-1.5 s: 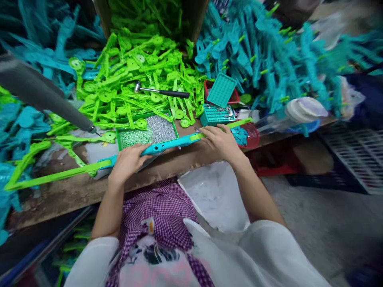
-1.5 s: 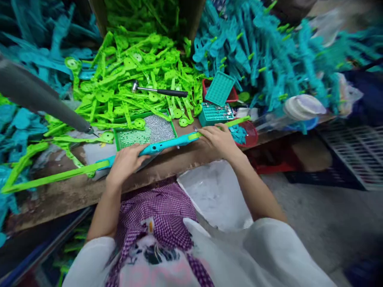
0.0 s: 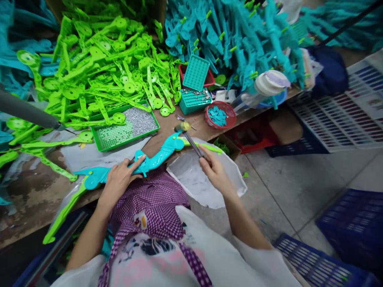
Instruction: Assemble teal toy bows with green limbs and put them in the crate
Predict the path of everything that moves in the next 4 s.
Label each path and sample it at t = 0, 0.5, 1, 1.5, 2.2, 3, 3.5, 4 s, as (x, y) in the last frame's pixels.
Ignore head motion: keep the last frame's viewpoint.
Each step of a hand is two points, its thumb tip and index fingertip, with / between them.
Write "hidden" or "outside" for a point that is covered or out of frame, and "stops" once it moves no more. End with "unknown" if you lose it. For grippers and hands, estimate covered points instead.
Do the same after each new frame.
teal toy bow with green limbs: (141, 164) (136, 161) (137, 161) (134, 159) (129, 148) (128, 149) (127, 148) (116, 167)
small hammer with black handle: hidden (195, 151) (196, 147) (88, 148) (129, 89) stops
left hand: (139, 174)/(143, 156) (131, 171)/(138, 154) (129, 171)/(139, 155) (129, 167)/(135, 158) (116, 160)/(129, 146) (106, 170)/(94, 158) (107, 159)/(107, 153) (99, 163)/(97, 166)

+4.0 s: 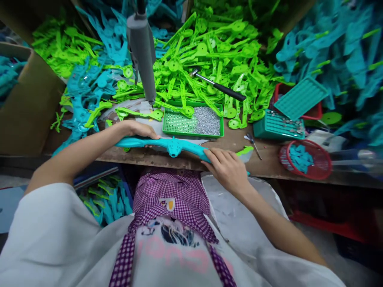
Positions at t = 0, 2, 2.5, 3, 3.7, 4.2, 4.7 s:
teal toy bow with green limbs: (174, 147) (179, 156) (188, 151) (160, 143) (143, 148) (115, 205) (104, 231)
left hand: (161, 136)/(157, 138) (105, 155)/(103, 143) (104, 157)/(113, 156) (88, 154)/(94, 156) (85, 165)/(90, 152) (104, 219)/(75, 218) (113, 244)/(106, 240)
right hand: (204, 161)/(203, 151) (253, 151)/(288, 137) (280, 152)/(300, 150) (246, 140)/(227, 140) (234, 165)/(224, 150) (164, 190)/(165, 193) (133, 206)/(132, 200)

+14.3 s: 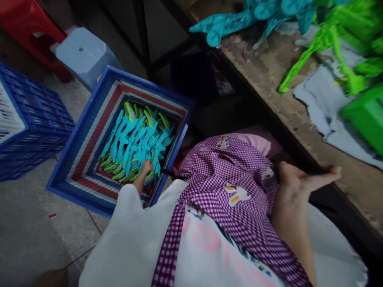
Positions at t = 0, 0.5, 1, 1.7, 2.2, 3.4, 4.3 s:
left hand: (155, 160)/(152, 158) (177, 108)/(177, 103) outside outside outside unknown
right hand: (340, 168)/(340, 173) (345, 162)/(333, 151) (342, 167)/(301, 164) unknown

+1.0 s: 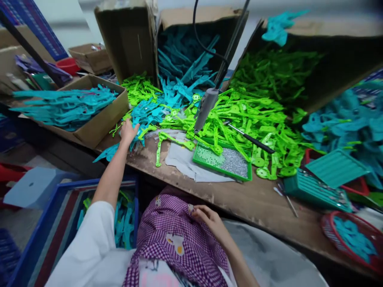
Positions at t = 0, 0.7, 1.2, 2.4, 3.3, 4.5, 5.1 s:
teal bow body shell with wiring: (144, 114) (117, 79) (100, 129) (123, 132) (159, 145) (201, 183) (201, 175)
left hand: (138, 126)/(131, 121) (123, 118)/(111, 105) (118, 146)/(98, 142) (144, 160)/(132, 148) (162, 167)/(150, 155) (172, 173)/(173, 164) (213, 194)/(214, 195)
right hand: (196, 209)/(193, 209) (179, 141)/(174, 139) (165, 160)/(161, 161) (138, 154)/(136, 142) (173, 200)/(174, 192) (227, 182)/(226, 188) (232, 177)/(230, 181)

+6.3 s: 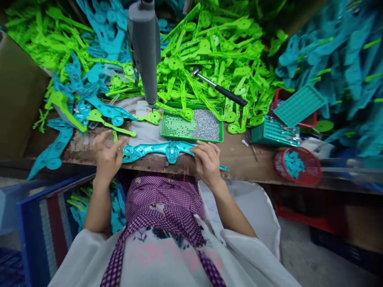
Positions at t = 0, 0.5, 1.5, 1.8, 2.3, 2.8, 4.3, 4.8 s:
teal bow body half shell: (88, 96) (88, 96) (88, 96) (88, 96) (88, 85) (71, 97) (71, 112) (82, 117)
green bow limb with translucent edge: (66, 112) (66, 112) (66, 112) (66, 112) (66, 112) (66, 112) (118, 127) (109, 156)
left hand: (120, 150)/(125, 142) (115, 142)/(119, 138) (120, 151)/(122, 147) (121, 160)/(124, 154) (120, 154)/(123, 148) (106, 156)/(108, 143) (112, 145)/(108, 134) (109, 173)/(102, 165)
right hand: (194, 155)/(186, 152) (306, 163)/(302, 155) (164, 156)/(158, 151) (127, 127)/(125, 117) (127, 109)/(128, 109) (117, 126)/(116, 126) (120, 147)/(118, 136) (81, 111)/(83, 108)

